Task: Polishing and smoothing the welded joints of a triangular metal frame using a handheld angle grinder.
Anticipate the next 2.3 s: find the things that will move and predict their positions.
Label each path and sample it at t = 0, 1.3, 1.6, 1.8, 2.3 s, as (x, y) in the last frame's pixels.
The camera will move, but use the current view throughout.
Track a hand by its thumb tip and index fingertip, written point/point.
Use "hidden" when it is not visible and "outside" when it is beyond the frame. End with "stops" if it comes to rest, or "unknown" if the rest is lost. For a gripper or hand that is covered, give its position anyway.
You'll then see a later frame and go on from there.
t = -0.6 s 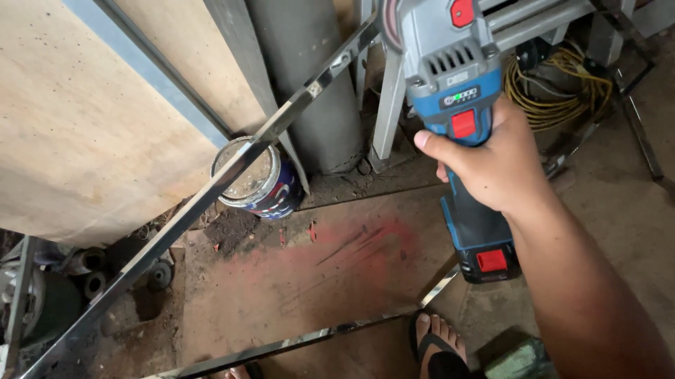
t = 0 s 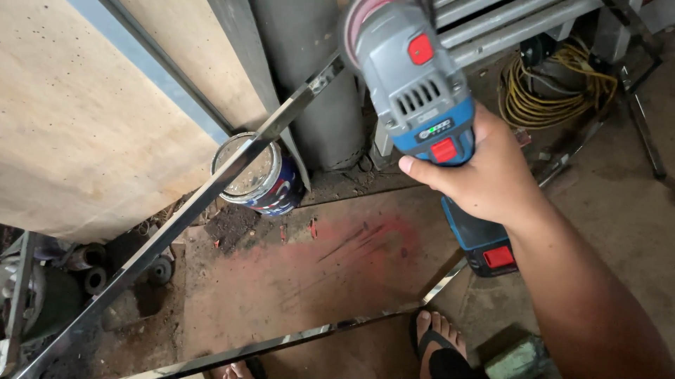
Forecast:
right hand: (405, 161)/(427, 137) (492, 305)/(526, 314) (467, 312)/(501, 321) (453, 315)/(485, 319) (420, 227)/(431, 259)

